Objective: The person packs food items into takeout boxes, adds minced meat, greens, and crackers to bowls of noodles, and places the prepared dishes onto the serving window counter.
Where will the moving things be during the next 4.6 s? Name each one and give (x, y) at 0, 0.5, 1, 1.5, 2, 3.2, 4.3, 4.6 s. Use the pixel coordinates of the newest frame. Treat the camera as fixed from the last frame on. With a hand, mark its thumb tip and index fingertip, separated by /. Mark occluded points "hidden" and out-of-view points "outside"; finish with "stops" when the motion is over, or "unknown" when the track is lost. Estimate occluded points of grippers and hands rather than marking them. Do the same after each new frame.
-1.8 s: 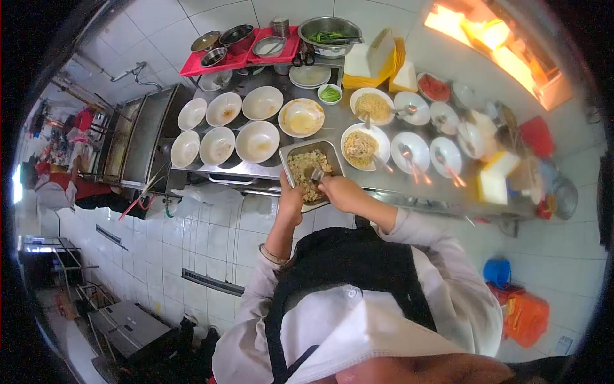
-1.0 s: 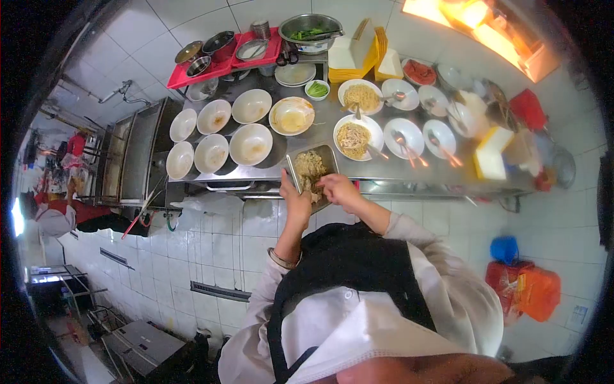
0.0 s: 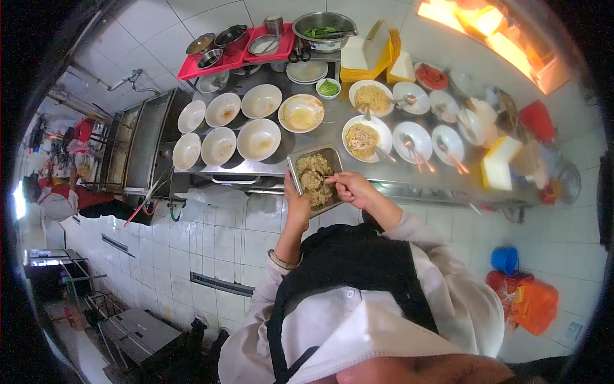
rectangular steel pan of minced meat: (317, 178) (310, 175) (318, 158) (333, 131) (336, 101) (319, 129) (328, 142) (329, 143)
small steel ladle: (321, 180) (330, 179) (337, 161) (355, 136) (377, 74) (379, 85) stops
left hand: (308, 191)/(288, 171) (302, 191)/(284, 171) (310, 176)/(289, 152) (332, 148)/(302, 131) (339, 116)/(307, 105) (327, 145)/(295, 140) (336, 160)/(302, 157) (339, 161)/(303, 158)
right hand: (335, 173)/(328, 180) (348, 174)/(343, 181) (355, 158)/(352, 165) (371, 129)/(370, 136) (392, 75)/(389, 79) (394, 92)/(389, 84) (396, 94)/(391, 88) (391, 84)/(390, 82)

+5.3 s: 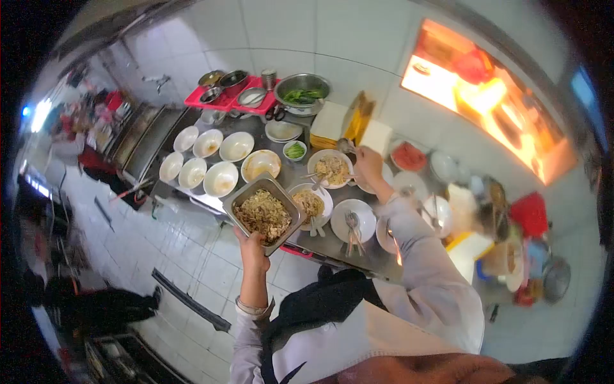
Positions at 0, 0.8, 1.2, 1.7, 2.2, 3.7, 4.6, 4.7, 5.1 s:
rectangular steel pan of minced meat: (264, 212) (467, 271) (538, 210) (514, 210) (504, 207) hidden hidden hidden hidden
small steel ladle: (346, 146) (459, 271) (539, 214) hidden hidden hidden hidden hidden hidden
left hand: (262, 233)/(242, 214) (456, 278)/(461, 259) (491, 231)/(486, 218) (421, 273)/(410, 266) (374, 301)/(360, 294) (394, 306)/(382, 300) (289, 124)/(290, 128) (289, 99)/(289, 108) (296, 119)/(295, 111)
right hand: (355, 155)/(358, 153) (481, 276)/(482, 262) (545, 217)/(546, 211) (525, 198)/(526, 195) (511, 207)/(511, 204) (511, 190)/(512, 187) (332, 100)/(334, 89) (304, 96)/(309, 88) (310, 106)/(314, 96)

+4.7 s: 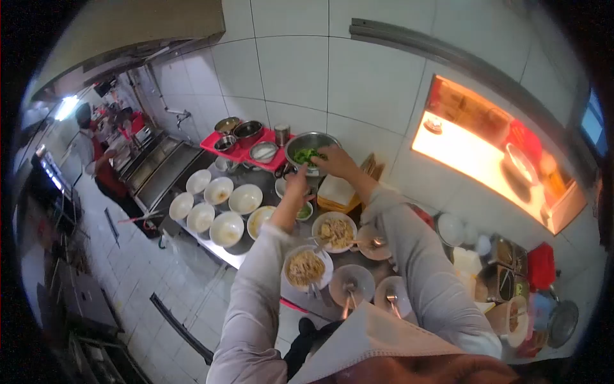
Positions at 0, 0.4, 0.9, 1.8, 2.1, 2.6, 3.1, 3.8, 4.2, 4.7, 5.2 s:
large steel bowl of leafy greens: (312, 152) (313, 159) (275, 215) (276, 239) (285, 234) (281, 234) (275, 236) (280, 237) (282, 242) (271, 245) (252, 245)
steel tongs: (332, 167) (319, 165) (293, 210) (306, 245) (322, 234) (354, 221) (342, 216) (307, 237) (303, 238) (302, 245) (322, 264)
left hand: (304, 164)/(303, 172) (310, 179)/(310, 171) (268, 239)/(260, 223) (267, 265)/(256, 246) (276, 257)/(264, 242) (275, 257)/(261, 243) (270, 260)/(256, 245) (272, 261)/(260, 245) (273, 267)/(261, 248) (264, 269)/(249, 253) (248, 267)/(234, 256)
right hand: (318, 163)/(324, 154) (325, 171)/(329, 160) (311, 225)/(311, 214) (322, 252)/(323, 246) (341, 245)/(341, 236) (368, 228)/(371, 221) (358, 225)/(363, 221) (324, 245)/(325, 237) (319, 247)/(324, 241) (319, 254)/(321, 246) (341, 271)/(342, 267)

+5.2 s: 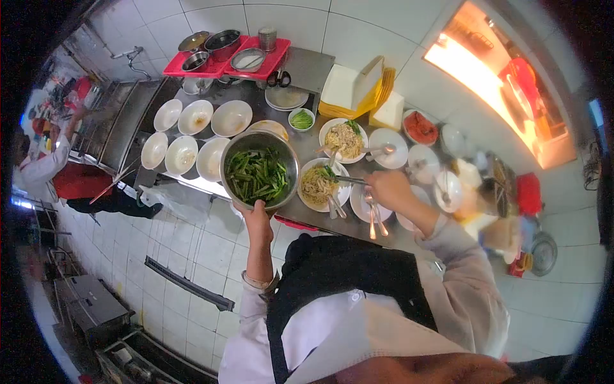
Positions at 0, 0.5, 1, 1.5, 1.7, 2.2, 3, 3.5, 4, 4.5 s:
large steel bowl of leafy greens: (260, 171) (253, 182) (252, 194) (280, 169) (303, 158) (312, 142) (291, 138) (304, 96) (309, 54) (307, 55)
steel tongs: (350, 180) (325, 165) (316, 166) (344, 148) (345, 157) (358, 140) (372, 133) (359, 84) (334, 53) (316, 56)
left hand: (261, 199)/(238, 189) (258, 213)/(235, 203) (258, 226)/(237, 217) (282, 199)/(258, 186) (304, 189)/(278, 172) (311, 169)/(285, 156) (293, 164)/(267, 155) (299, 113)/(295, 107) (301, 51)/(304, 57) (305, 123)/(306, 125)
right hand: (374, 185)/(373, 180) (350, 158)/(347, 155) (339, 153)/(335, 150) (376, 154)/(371, 143) (365, 168)/(365, 156) (380, 152)/(377, 145) (388, 145)/(389, 138) (379, 101)/(380, 95) (336, 61)/(341, 49) (319, 58)/(326, 53)

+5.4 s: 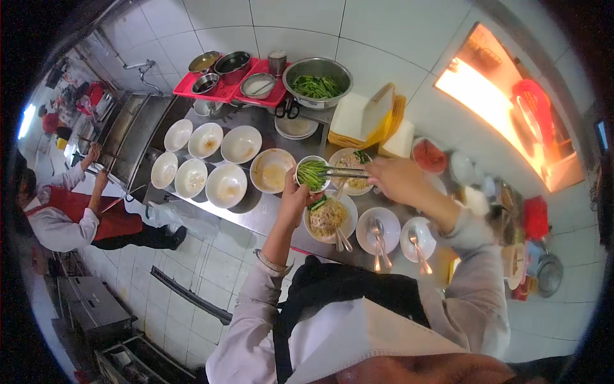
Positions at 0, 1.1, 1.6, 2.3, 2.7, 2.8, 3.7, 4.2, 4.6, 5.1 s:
steel tongs: (345, 172) (380, 163) (376, 165) (378, 166) (374, 163) (375, 160) (373, 160) (376, 150) (343, 213) (342, 225)
small white bowl of cucumber strips: (313, 174) (321, 178) (321, 185) (313, 194) (314, 197) (314, 199) (316, 206) (315, 208) (317, 215) (313, 222)
left hand: (310, 178)/(305, 164) (313, 181)/(312, 168) (311, 192)/(308, 176) (306, 200)/(304, 183) (305, 203)/(303, 188) (306, 204)/(303, 189) (310, 213)/(308, 197) (308, 213)/(306, 198) (313, 220)/(309, 205) (308, 229)/(304, 213)
right hand: (373, 179)/(369, 167) (401, 164)/(400, 158) (398, 166)/(396, 162) (401, 169)/(399, 163) (397, 164)/(393, 158) (398, 160)/(392, 153) (393, 155)/(391, 150) (399, 154)/(392, 147) (370, 214)/(363, 204) (366, 228)/(362, 220)

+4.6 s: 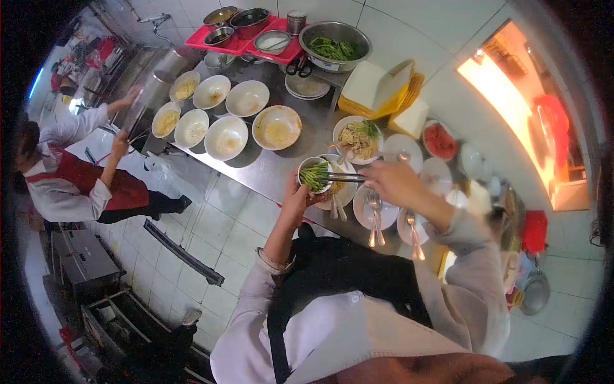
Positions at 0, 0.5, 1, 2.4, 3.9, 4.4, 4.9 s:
steel tongs: (342, 177) (339, 190) (340, 187) (352, 183) (353, 113) (358, 65) hidden
small white bowl of cucumber strips: (315, 176) (309, 183) (311, 185) (287, 189) (313, 106) (317, 117) (317, 117)
left hand: (309, 181)/(308, 165) (304, 190)/(301, 174) (306, 188)/(304, 172) (284, 195)/(279, 180) (307, 108)/(311, 102) (319, 124)/(321, 123) (288, 219)/(291, 216)
right hand: (370, 183)/(365, 172) (364, 197)/(361, 188) (362, 197)/(361, 189) (372, 192)/(369, 184) (366, 134)/(366, 124) (364, 74)/(365, 69) (366, 174)/(365, 155)

